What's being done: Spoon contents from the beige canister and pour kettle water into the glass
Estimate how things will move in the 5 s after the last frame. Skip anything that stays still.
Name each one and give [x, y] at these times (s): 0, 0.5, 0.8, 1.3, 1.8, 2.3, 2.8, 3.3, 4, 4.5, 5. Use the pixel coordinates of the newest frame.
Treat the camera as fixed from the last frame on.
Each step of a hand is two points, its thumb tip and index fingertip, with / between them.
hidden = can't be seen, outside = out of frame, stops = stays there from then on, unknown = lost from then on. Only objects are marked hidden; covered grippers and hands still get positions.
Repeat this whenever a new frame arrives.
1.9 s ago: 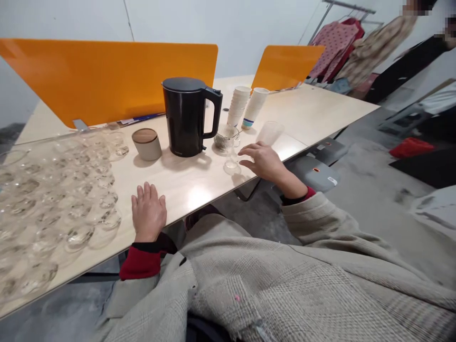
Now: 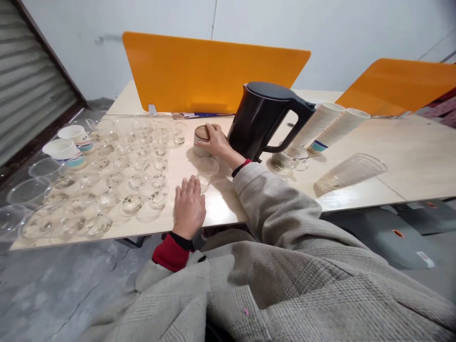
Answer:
beige canister: [203, 143] [204, 139] [224, 130] [211, 195] [210, 194] [211, 193] [213, 192] stops
round wooden lid: [204, 132] [205, 128] [231, 117] [214, 186] [213, 186] [215, 186] [244, 173] [257, 190] stops
long gold spoon: hidden hidden hidden hidden hidden hidden hidden hidden [324, 150] [296, 173] [237, 196]
left hand: [200, 196]/[199, 180] [200, 196]/[203, 183] [201, 191]/[196, 179] [220, 210]/[204, 175] stops
right hand: [196, 144]/[203, 126] [198, 139]/[206, 120] [217, 136]/[232, 101] [205, 202]/[210, 168] [200, 198]/[209, 170] [201, 198]/[209, 170] [229, 177]/[240, 156] [283, 170]/[294, 164] [338, 147]/[328, 151] [325, 180]/[312, 179] [232, 192]/[228, 199]

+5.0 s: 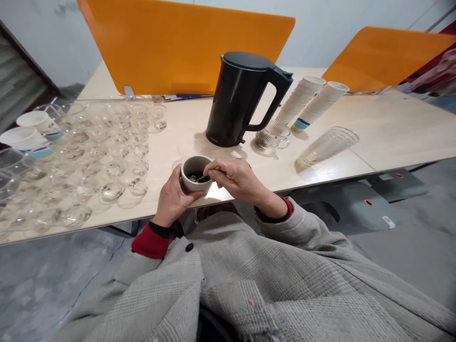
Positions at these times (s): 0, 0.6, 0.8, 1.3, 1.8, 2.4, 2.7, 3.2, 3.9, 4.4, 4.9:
beige canister: [197, 177] [198, 177] [198, 176] [199, 176] [198, 176] [197, 176] [196, 176] [196, 176] [206, 182] stops
round wooden lid: [238, 170] [238, 170] [238, 170] [238, 170] [238, 170] [238, 170] [238, 170] [238, 170] [241, 163] [204, 175] [206, 176]
long gold spoon: [212, 175] [226, 150] [228, 139] [205, 140] [206, 138] [286, 127] [276, 132] hidden hidden hidden hidden
left hand: [203, 191]/[186, 163] [205, 191]/[186, 163] [205, 191]/[186, 163] [204, 192]/[185, 162] [205, 191]/[186, 163] [205, 191]/[185, 164] [205, 190]/[186, 164] [205, 190]/[186, 165] [212, 198]/[193, 168] [218, 199]/[196, 170] [214, 199]/[196, 169]
right hand: [207, 171]/[205, 178] [241, 139]/[235, 148] [249, 130]/[239, 138] [210, 139]/[204, 143] [213, 135]/[207, 141] [294, 124]/[284, 125] [282, 128]/[273, 130] [286, 137]/[292, 131] [232, 168]/[235, 148] [197, 187]/[193, 161] [194, 191]/[195, 160]

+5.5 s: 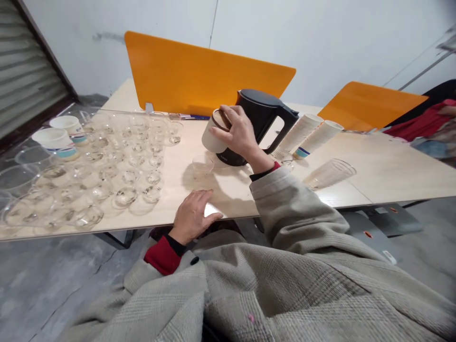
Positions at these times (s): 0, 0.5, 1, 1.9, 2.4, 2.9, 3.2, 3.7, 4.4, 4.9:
beige canister: [217, 133] [201, 146] [204, 147] stops
round wooden lid: [222, 120] [202, 136] [204, 137] [208, 137] stops
black electric kettle: [255, 119] [255, 119] [255, 119] [255, 119] [265, 137] [277, 157] [293, 175] [296, 182] [283, 178] [282, 176]
left hand: [221, 215]/[213, 193] [202, 180]/[187, 162] [209, 180]/[200, 164] [203, 181]/[193, 168] [199, 179]/[191, 167] [233, 196]/[229, 182] [276, 197]/[256, 166] [307, 206]/[272, 182] [288, 193]/[265, 181] [286, 192]/[264, 179]
right hand: [210, 130]/[214, 108] [195, 146]/[195, 131] [199, 147]/[194, 130] [266, 133]/[262, 126] unknown

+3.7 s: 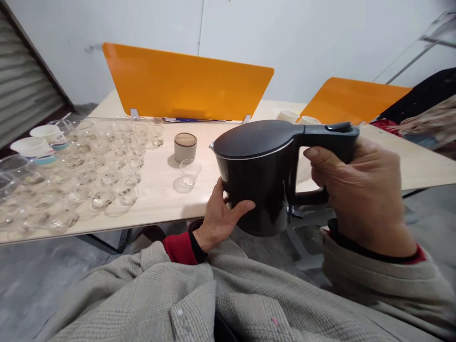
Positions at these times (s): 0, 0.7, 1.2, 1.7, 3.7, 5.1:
black electric kettle: [256, 178] [244, 175] [242, 173] [242, 171] [231, 132] [228, 129]
left hand: [258, 199]/[238, 179] [241, 188]/[231, 179] [239, 187]/[230, 177] [241, 189]/[230, 176] [184, 198]/[178, 178] [182, 187]/[170, 174]
right hand: [298, 147]/[317, 162] [263, 134]/[274, 141] [263, 135]/[272, 140] [265, 135]/[282, 141] [261, 112]/[262, 121] [197, 189]/[204, 172]

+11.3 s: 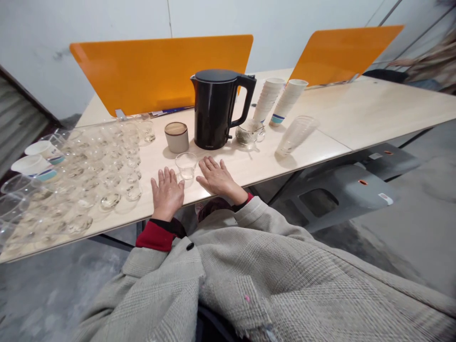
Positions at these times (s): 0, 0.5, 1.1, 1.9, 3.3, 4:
long gold spoon: hidden hidden hidden [254, 132] [218, 139] [191, 163]
right hand: [197, 177]/[200, 163] [198, 177]/[200, 163] [197, 178]/[198, 164] [258, 121]/[254, 127] [227, 125]/[227, 135] [189, 150]/[194, 159]

